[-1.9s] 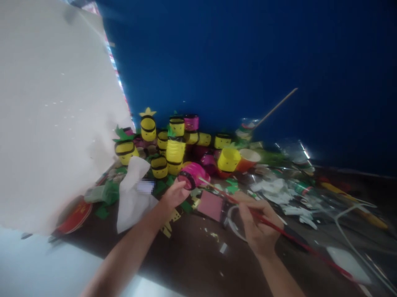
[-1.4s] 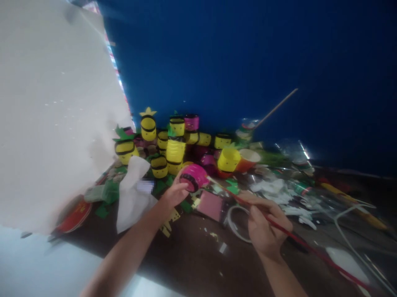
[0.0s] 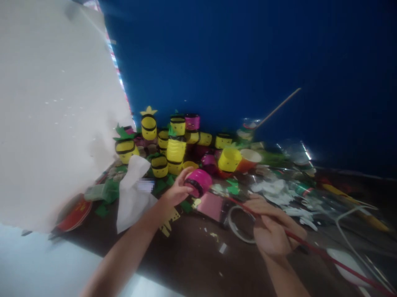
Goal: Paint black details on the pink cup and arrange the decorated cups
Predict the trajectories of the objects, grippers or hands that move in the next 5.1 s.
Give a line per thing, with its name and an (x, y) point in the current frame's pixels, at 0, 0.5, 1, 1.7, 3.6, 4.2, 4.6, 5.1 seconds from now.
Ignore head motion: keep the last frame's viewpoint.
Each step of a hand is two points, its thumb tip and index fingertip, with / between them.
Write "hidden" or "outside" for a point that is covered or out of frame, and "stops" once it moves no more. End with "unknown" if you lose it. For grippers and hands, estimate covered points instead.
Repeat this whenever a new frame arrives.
long red paintbrush: (292, 236) (291, 238) (291, 238) (292, 238) (298, 236) (295, 238) (287, 231) (281, 237)
left hand: (193, 189)/(193, 166) (196, 197)/(198, 172) (195, 194)/(195, 170) (189, 185)/(190, 163) (194, 197)/(197, 173) (191, 192)/(195, 171) (189, 189)/(192, 167) (191, 191)/(194, 168)
right hand: (262, 212)/(253, 213) (259, 214)/(250, 217) (257, 213)/(249, 213) (257, 214)/(249, 218) (266, 210)/(257, 211) (258, 211)/(252, 217) (257, 206)/(253, 200) (244, 208)/(239, 206)

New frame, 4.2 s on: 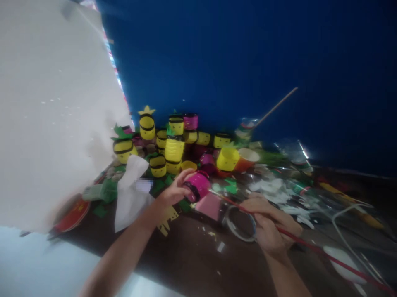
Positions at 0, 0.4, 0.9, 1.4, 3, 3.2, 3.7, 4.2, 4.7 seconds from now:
pink cup with black band: (197, 186) (194, 183) (197, 186) (193, 184) (188, 177) (190, 179) stops
long red paintbrush: (290, 236) (283, 229) (277, 235) (283, 238) (287, 238) (279, 231) (283, 235) (291, 239) (288, 239)
left hand: (189, 192)/(193, 170) (187, 188)/(190, 167) (189, 191)/(192, 168) (186, 188)/(190, 167) (182, 180)/(186, 167) stops
right hand: (255, 210)/(249, 216) (254, 205)/(249, 199) (240, 207)/(235, 205) (245, 208)/(240, 210) (246, 208)/(239, 210) (247, 205)/(237, 203) (252, 211)/(242, 210) (260, 213)/(248, 214) (254, 212)/(241, 216)

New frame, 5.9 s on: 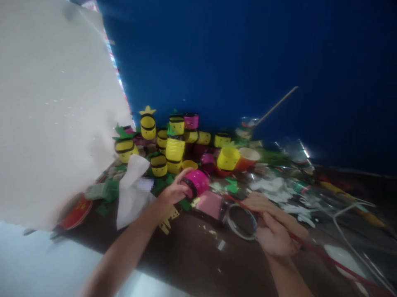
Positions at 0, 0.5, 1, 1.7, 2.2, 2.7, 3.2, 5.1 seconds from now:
pink cup with black band: (195, 183) (195, 182) (195, 183) (193, 180) (191, 179) (185, 174) stops
long red paintbrush: (293, 237) (292, 236) (283, 234) (289, 236) (276, 240) (267, 221) (246, 195) (253, 165)
left hand: (187, 188)/(192, 168) (187, 188)/(191, 168) (187, 187)/(191, 166) (185, 184)/(190, 166) (185, 181)/(187, 167) (179, 175)/(183, 164) (180, 177)/(184, 174) (180, 176)/(186, 166)
right hand: (263, 208)/(249, 212) (260, 210)/(249, 215) (253, 208)/(241, 203) (255, 211)/(246, 218) (245, 214)/(232, 210) (244, 197)/(234, 193) (223, 181)/(221, 185) (239, 157)/(233, 165)

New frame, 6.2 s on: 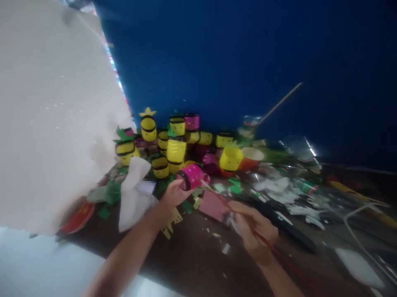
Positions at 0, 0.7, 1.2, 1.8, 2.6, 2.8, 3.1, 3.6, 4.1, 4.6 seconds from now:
long red paintbrush: (256, 233) (260, 237) (256, 242) (257, 240) (263, 178) (236, 168) (233, 160) (230, 157) (230, 152) (249, 165)
right hand: (237, 213)/(231, 209) (241, 217)/(234, 211) (236, 218)/(230, 214) (237, 220)/(231, 217) (232, 175)/(227, 175) (215, 174)/(211, 176) (216, 170)/(213, 174) (215, 166)/(212, 171) (213, 163)/(214, 170) (232, 164)/(230, 172)

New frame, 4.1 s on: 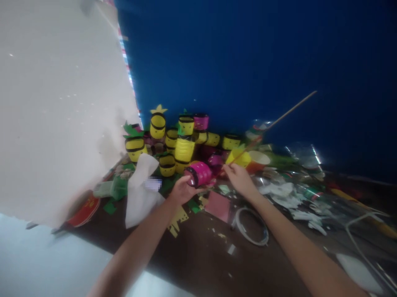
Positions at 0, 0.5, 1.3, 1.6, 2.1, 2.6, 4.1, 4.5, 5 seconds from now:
pink cup with black band: (198, 174) (197, 174) (199, 175) (198, 175) (199, 176) (203, 181) stops
long red paintbrush: (239, 154) (260, 169) (259, 241) (256, 243) (258, 245) (261, 246) (264, 244) (267, 245) (268, 243)
left hand: (191, 176)/(199, 169) (190, 176)/(199, 170) (192, 178)/(203, 172) (191, 177)/(201, 170) (192, 180)/(199, 172) (195, 183)/(202, 171) (195, 183)/(202, 169) (194, 182)/(201, 169) (197, 185)/(204, 170)
right hand: (222, 164)/(222, 171) (242, 167)/(238, 174) (238, 216)/(236, 215) (237, 219)/(237, 221) (240, 221)/(239, 223) (241, 219)/(240, 218) (243, 219)/(243, 216) (247, 222)/(247, 220) (247, 220)/(244, 216)

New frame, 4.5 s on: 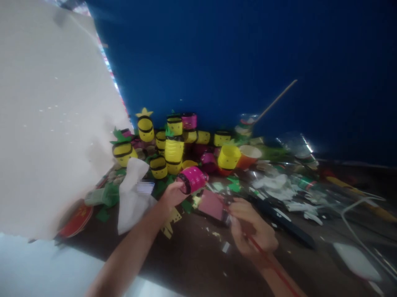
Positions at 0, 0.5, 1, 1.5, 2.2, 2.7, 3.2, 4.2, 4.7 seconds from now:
long red paintbrush: (252, 240) (253, 238) (255, 240) (256, 242) (267, 246) (263, 247) (257, 246) (251, 236) (231, 239)
left hand: (184, 182)/(190, 168) (186, 185)/(193, 169) (187, 186)/(192, 170) (187, 187)/(194, 171) (187, 187)/(194, 171) (187, 185)/(193, 170) (188, 188)/(193, 170) (180, 175)/(189, 168) (183, 177)/(191, 170)
right hand: (234, 218)/(231, 216) (234, 216)/(228, 212) (235, 218)/(230, 216) (235, 217)/(229, 214) (245, 223)/(238, 224) (239, 223)/(233, 226) (233, 221)/(227, 218) (236, 218)/(232, 209) (218, 223)/(209, 214)

